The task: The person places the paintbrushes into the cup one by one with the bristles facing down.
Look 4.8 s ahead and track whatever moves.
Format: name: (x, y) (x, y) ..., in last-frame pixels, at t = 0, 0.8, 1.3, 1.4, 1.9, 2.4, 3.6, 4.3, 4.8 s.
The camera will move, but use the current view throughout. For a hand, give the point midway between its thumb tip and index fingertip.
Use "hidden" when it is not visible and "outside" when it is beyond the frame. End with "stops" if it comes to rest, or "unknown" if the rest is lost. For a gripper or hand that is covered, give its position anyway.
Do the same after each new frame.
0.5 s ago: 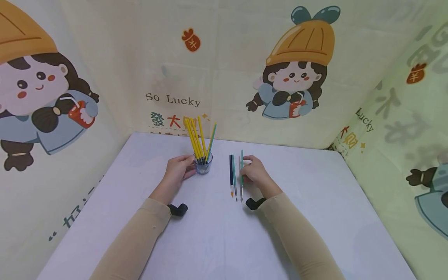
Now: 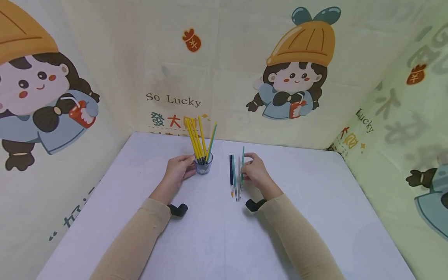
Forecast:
teal paintbrush: (242, 173) (238, 169) (236, 165) (236, 163) (236, 154) (232, 145) (219, 145) (214, 146) (214, 146)
right hand: (243, 163) (241, 156) (241, 152) (241, 150) (242, 144) (237, 137) (222, 139) (222, 143) (226, 145)

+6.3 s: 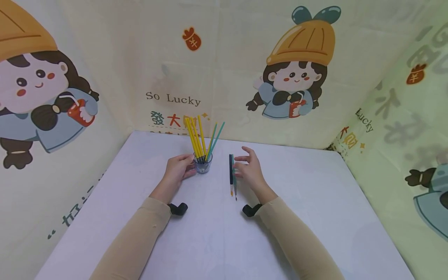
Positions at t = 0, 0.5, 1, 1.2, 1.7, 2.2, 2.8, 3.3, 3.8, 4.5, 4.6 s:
teal paintbrush: (234, 177) (234, 177) (234, 177) (234, 177) (236, 177) (238, 177) (238, 176) (238, 171) (233, 161) (231, 147) (230, 145)
right hand: (238, 155) (237, 161) (236, 167) (236, 168) (238, 170) (237, 169) (239, 169) (238, 161) (235, 150) (235, 140) (235, 139)

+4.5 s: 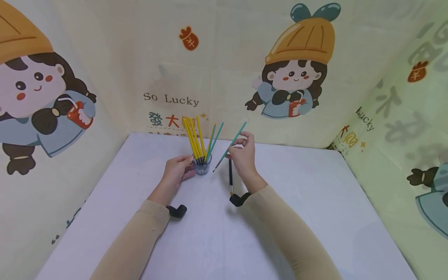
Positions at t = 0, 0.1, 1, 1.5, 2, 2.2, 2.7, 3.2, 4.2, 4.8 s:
teal paintbrush: (230, 148) (229, 146) (221, 145) (216, 148) stops
right hand: (234, 141) (234, 140) (223, 140) (219, 144) (224, 148) (225, 149) (229, 153) (237, 158) (233, 168) (235, 169)

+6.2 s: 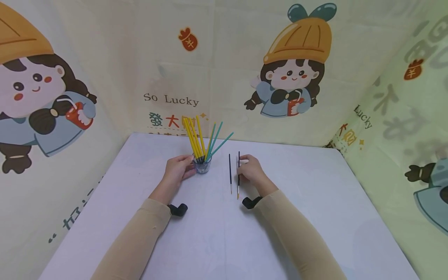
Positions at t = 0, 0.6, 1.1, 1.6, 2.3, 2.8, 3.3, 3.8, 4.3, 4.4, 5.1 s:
black paintbrush with orange bristles: (239, 175) (238, 172) (236, 163) (234, 154) (226, 147) (220, 151) (218, 152) stops
right hand: (239, 166) (241, 161) (241, 153) (240, 148) (230, 142) (221, 147) (217, 150) (219, 153) (223, 155) (224, 155) (230, 158)

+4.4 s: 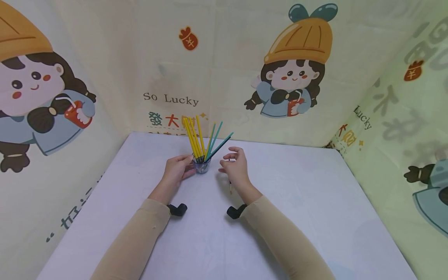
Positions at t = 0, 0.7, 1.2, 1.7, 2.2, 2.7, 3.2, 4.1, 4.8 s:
thin black paintbrush: (230, 183) (230, 183) (230, 183) (230, 183) (231, 172) (233, 173) (235, 175) (239, 172) (234, 156)
right hand: (224, 155) (230, 158) (234, 160) (233, 164) (230, 165) (232, 165) (233, 168) (236, 161) (234, 148)

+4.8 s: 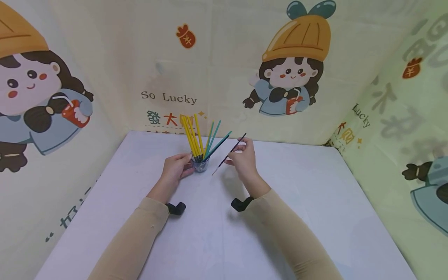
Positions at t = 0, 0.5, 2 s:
thin black paintbrush: (229, 154) (224, 147) (215, 153)
right hand: (233, 147) (228, 141) (215, 151)

